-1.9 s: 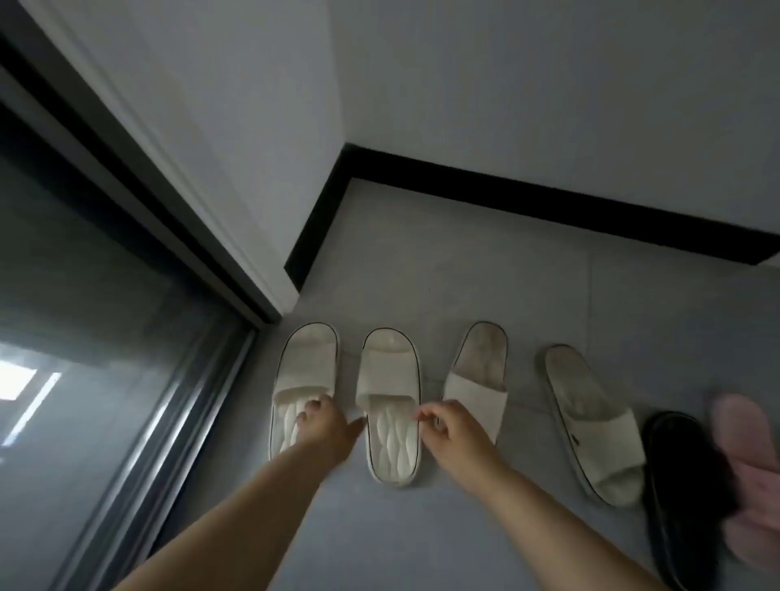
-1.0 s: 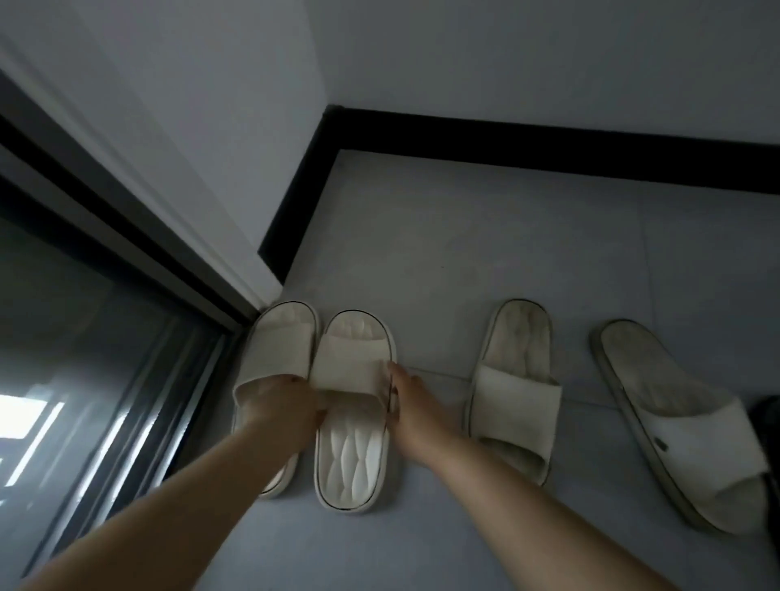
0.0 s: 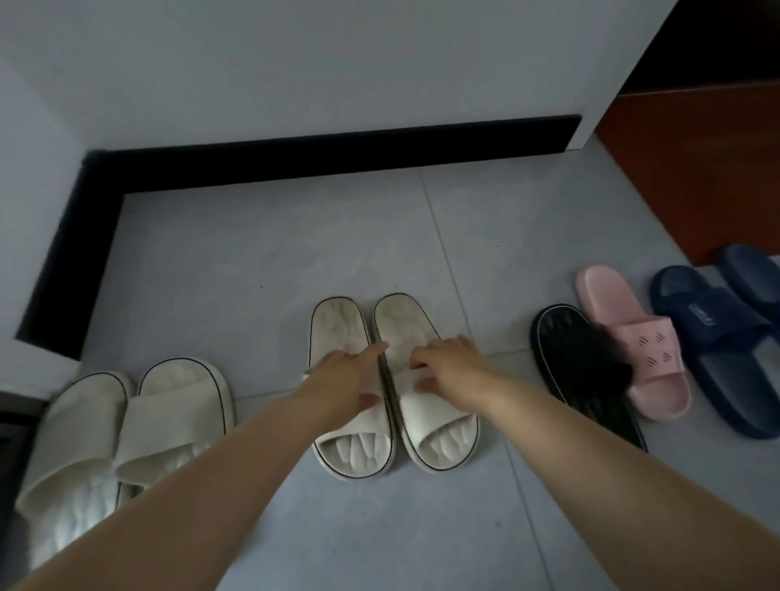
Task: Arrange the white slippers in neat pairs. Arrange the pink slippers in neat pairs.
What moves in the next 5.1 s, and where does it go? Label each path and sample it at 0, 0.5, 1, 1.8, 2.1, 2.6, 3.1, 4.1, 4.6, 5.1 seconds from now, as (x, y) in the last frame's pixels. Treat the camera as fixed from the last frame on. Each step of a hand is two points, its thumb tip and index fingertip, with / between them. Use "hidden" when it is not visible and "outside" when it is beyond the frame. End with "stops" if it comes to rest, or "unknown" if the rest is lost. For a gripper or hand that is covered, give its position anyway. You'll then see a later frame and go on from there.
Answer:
black slipper: (585, 372) (585, 372) (585, 372) (585, 372) (590, 398) (561, 415) (528, 473) (531, 456) (529, 468) outside
pink slipper: (636, 344) (636, 344) (636, 344) (636, 344) (636, 344) (636, 344) (633, 348) (633, 365) (627, 361) (627, 361)
pink slipper: outside outside outside outside outside (724, 282) (584, 370) stops
left hand: (380, 392)/(384, 336) (410, 389)/(397, 367) (499, 361)/(477, 302) (682, 365)/(649, 310) (657, 367)/(642, 317) (571, 374)/(564, 339) (538, 431)/(545, 376) (553, 422)/(534, 374) (549, 434)/(517, 383) outside
right hand: (412, 380)/(409, 364) (606, 421)/(567, 394) (776, 433)/(751, 432) outside outside (752, 302)/(710, 269) (640, 359)/(601, 312) (643, 358)/(594, 351) outside/(741, 397) outside

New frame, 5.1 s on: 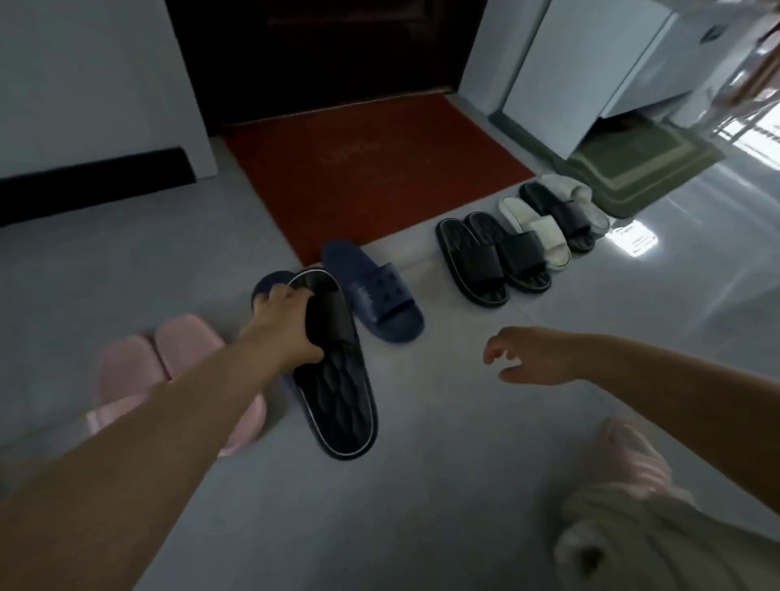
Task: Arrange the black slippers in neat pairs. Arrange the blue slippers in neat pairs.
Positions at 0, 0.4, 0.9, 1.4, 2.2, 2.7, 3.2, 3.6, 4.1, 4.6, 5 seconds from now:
black slipper: (331, 363) (470, 291) (441, 290) (448, 293) (432, 300) (427, 293) stops
navy blue slipper: (268, 292) (268, 292) (268, 292) (268, 292) (268, 292) (268, 292) (268, 292) (301, 339) (293, 335) stops
navy blue slipper: (373, 291) (373, 291) (373, 291) (373, 291) (373, 291) (373, 291) (367, 294) (341, 265) (350, 290) (368, 322) (362, 309)
black slipper: (470, 262) (470, 262) (466, 253) (471, 257) (468, 218) (465, 269) (457, 267) stops
black slipper: (511, 252) (511, 252) (511, 252) (508, 250) (506, 237) (505, 226) stops
left hand: (320, 357)/(311, 299) (463, 285)/(447, 242) (432, 279)/(414, 251) (442, 276)/(416, 248) (416, 288)/(401, 253) (422, 295)/(404, 259) (340, 291)/(313, 273) (320, 290)/(303, 272) (237, 259)/(253, 255) (351, 311)/(318, 299) (437, 277)/(424, 237)
right hand: (498, 377)/(484, 364) (529, 282)/(514, 276) (490, 270)/(465, 238) (523, 267)/(509, 230) (463, 184)/(457, 192) (459, 261)/(451, 258) (385, 299)/(359, 264) (360, 285)/(356, 260) (372, 244)/(367, 256) (449, 330)/(453, 331) (599, 273)/(578, 277)

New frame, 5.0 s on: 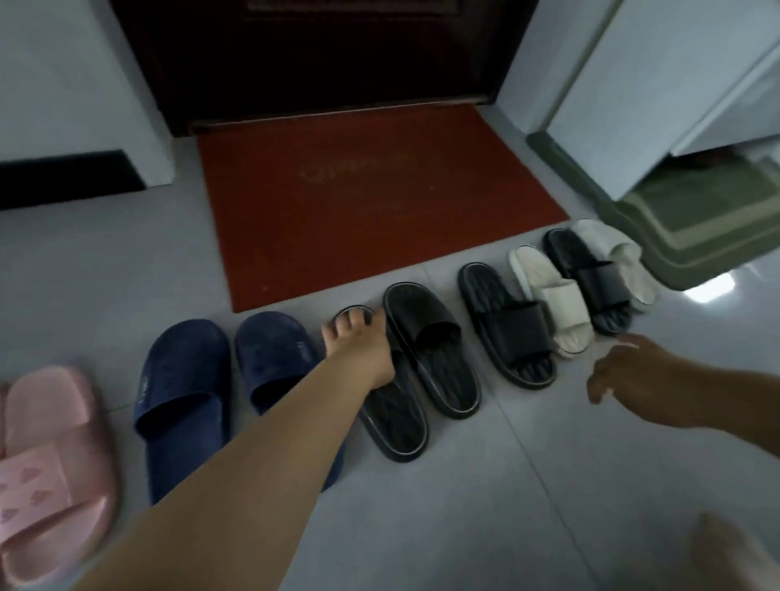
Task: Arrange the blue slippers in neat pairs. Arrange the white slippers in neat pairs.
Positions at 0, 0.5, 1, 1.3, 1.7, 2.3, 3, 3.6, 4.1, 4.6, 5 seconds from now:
black slipper: (507, 325) (507, 325) (518, 321) (559, 291) (581, 281) (581, 281) (581, 281) (581, 281) (569, 287) (603, 275) (611, 266)
white quilted slipper: (552, 300) (552, 300) (558, 298) (620, 215) (642, 243) (539, 308) (546, 305) (550, 307) (539, 311) (567, 296) (571, 296)
black slipper: (589, 280) (589, 280) (589, 280) (589, 280) (589, 280) (589, 280) (589, 280) (589, 280) (604, 279) (642, 267) (645, 264)
white quilted slipper: (617, 262) (617, 262) (617, 262) (617, 262) (617, 262) (617, 262) (594, 181) (476, 323) (471, 334) (504, 322) (507, 324)
left hand: (381, 365)/(379, 304) (504, 345)/(497, 302) (524, 355)/(513, 298) (559, 320)/(550, 266) (551, 301)/(530, 264) (540, 338)/(525, 291) (536, 336)/(531, 279) (539, 338)/(501, 283) (527, 328)/(515, 310) (553, 308)/(542, 289) (551, 324)/(524, 279)
right hand: (616, 407)/(584, 402) (626, 334)/(594, 317) (570, 318)/(555, 284) (626, 244)/(638, 192) (648, 269)/(655, 218) (606, 260)/(603, 239) (618, 193)/(616, 188) (512, 334)/(491, 318) (588, 297)/(573, 273) (626, 283)/(610, 258) (596, 309)/(573, 273)

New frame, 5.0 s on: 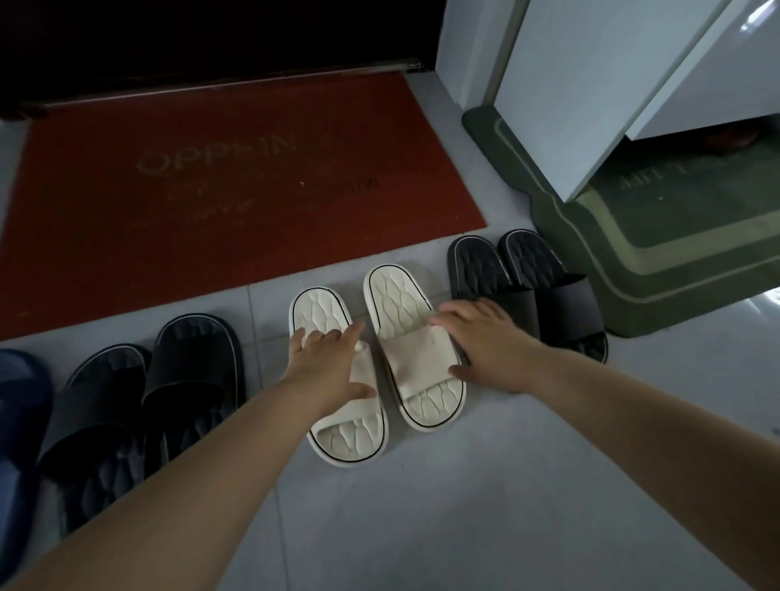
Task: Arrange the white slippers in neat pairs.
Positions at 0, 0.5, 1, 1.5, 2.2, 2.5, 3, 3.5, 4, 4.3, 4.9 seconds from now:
black slipper: (490, 299) (490, 299) (490, 299) (490, 299) (490, 299) (490, 299) (469, 332) (538, 295) (538, 308) (538, 288) (486, 248)
white quilted slipper: (414, 347) (414, 353) (413, 353) (348, 369) (304, 371) (308, 368) (312, 363) (311, 363) (312, 362) (311, 362) (311, 339)
black slipper: (555, 296) (555, 296) (555, 296) (555, 296) (555, 296) (548, 304) (542, 355) (483, 327) (476, 332) (486, 317) (483, 294)
white quilted slipper: (338, 375) (352, 376) (351, 376) (349, 274) (378, 350) stops
left hand: (377, 388)/(360, 317) (361, 377)/(366, 303) (367, 379)/(344, 316) (175, 376)/(163, 340) (349, 377)/(321, 349) (351, 356)/(330, 342) (341, 336)/(335, 354) (346, 336)/(338, 355) (347, 338)/(337, 348) (349, 343)/(341, 352) (212, 456)/(194, 395)
right hand: (448, 370)/(424, 313) (403, 374)/(378, 320) (392, 379)/(362, 336) (335, 312)/(341, 312) (455, 371)/(464, 372) (550, 342)/(552, 276) (507, 355)/(506, 332) (518, 303)/(523, 290) (506, 306)/(522, 298) (517, 292)/(532, 282) (340, 357)/(334, 340)

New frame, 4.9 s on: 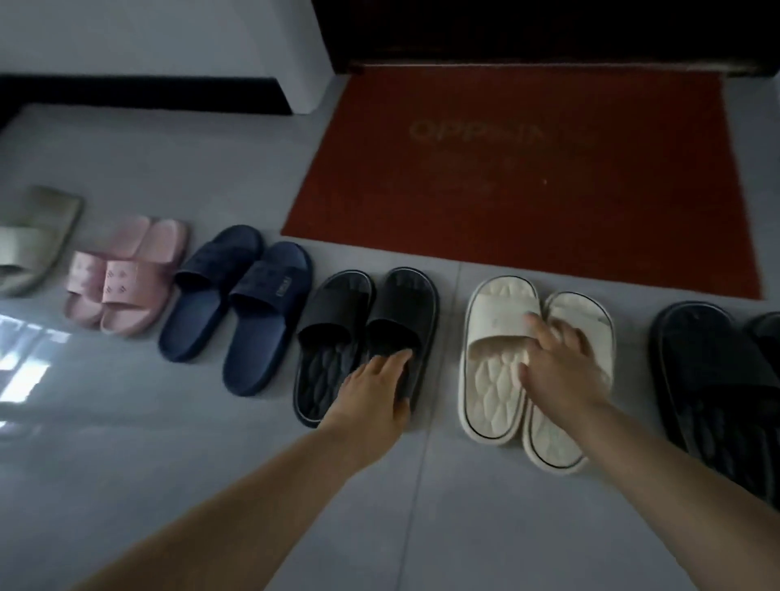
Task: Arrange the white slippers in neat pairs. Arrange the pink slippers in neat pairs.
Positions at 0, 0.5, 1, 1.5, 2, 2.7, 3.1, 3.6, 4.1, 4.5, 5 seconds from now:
worn off-white slipper: hidden (4, 231) (4, 231) (4, 231) (4, 231) (4, 231) (4, 231) (4, 231) (4, 231) outside outside
worn off-white slipper: (34, 241) (34, 241) (34, 241) (34, 241) (34, 241) (34, 241) (34, 241) (34, 241) (34, 241) (31, 249) outside
pink slipper: (143, 278) (143, 278) (143, 278) (143, 278) (127, 273) (93, 303) (95, 271) (110, 272) (102, 268) stops
pink slipper: (100, 271) (100, 271) (100, 271) (100, 271) (100, 271) (76, 249) (94, 281) (112, 286) (104, 277) stops
navy blue slipper: (210, 292) (210, 292) (216, 304) stops
left hand: (407, 390)/(409, 339) (172, 295)/(196, 276) (115, 299)/(120, 249) (119, 298)/(118, 242) outside (37, 225)/(57, 203) (57, 262)/(79, 242) (75, 275)/(93, 240) outside/(12, 196) outside/(16, 237) outside
right hand: (523, 362)/(520, 343) (259, 340)/(265, 328) (214, 310)/(244, 285) (137, 325)/(158, 326) (78, 279)/(104, 266) (70, 258)/(83, 265) (74, 269)/(94, 263) (99, 283)/(130, 262) (59, 311)/(80, 293) outside outside

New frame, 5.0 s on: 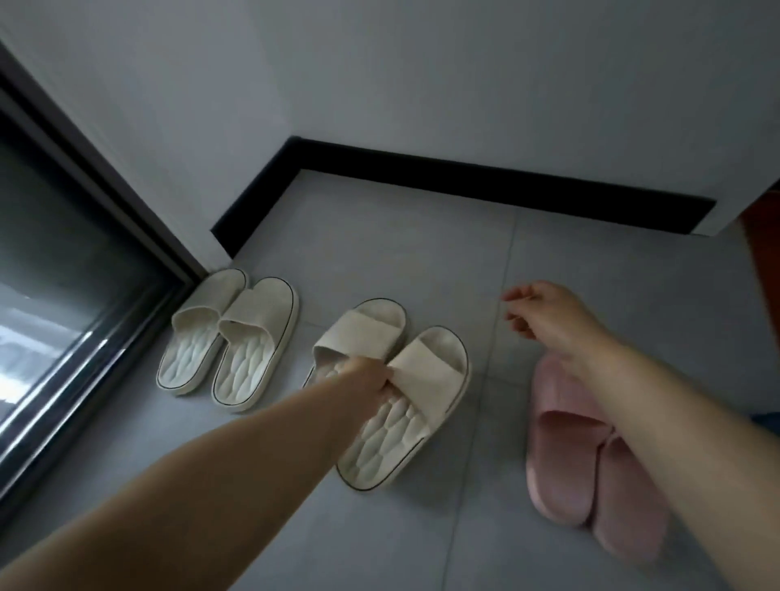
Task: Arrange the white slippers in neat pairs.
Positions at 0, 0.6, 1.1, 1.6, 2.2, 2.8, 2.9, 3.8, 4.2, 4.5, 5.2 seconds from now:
worn off-white slipper: (408, 405) (404, 358) (401, 385) (404, 401) (407, 391) (407, 391) (407, 391) (406, 395) (397, 389) (411, 395) (393, 396)
worn off-white slipper: (353, 347) (349, 376) (343, 380) (338, 384) (337, 371) (337, 371) (337, 371) (334, 381) (330, 375) (339, 371) (333, 378)
left hand: (387, 378)/(388, 370) (340, 376)/(335, 371) (343, 349)/(357, 313) (348, 356)/(366, 325) (228, 331)/(215, 288) (223, 322)/(224, 293) (220, 324)/(222, 295) (328, 341)/(338, 322) (332, 326)/(327, 333) (336, 317)/(331, 329) (318, 346)/(331, 322)
right hand: (515, 308)/(506, 301) (429, 395)/(430, 371) (430, 355)/(431, 329) (431, 386)/(437, 353) (304, 388)/(301, 356) (250, 393)/(263, 353) (247, 394)/(262, 354) (422, 386)/(439, 349) (426, 387)/(432, 347) (444, 380)/(445, 351) (424, 397)/(424, 355)

